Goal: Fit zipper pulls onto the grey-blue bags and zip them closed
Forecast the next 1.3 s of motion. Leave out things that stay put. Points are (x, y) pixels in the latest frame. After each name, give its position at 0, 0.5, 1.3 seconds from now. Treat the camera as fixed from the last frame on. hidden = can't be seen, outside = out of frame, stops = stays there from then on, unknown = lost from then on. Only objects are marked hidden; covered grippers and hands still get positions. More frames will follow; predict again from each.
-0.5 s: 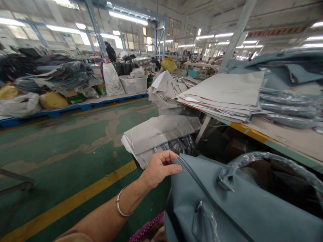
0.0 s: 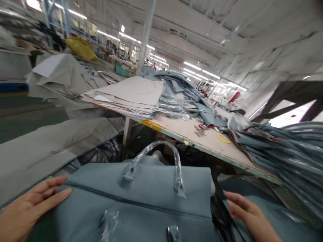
grey-blue handbag: (131, 223) (146, 224) outside

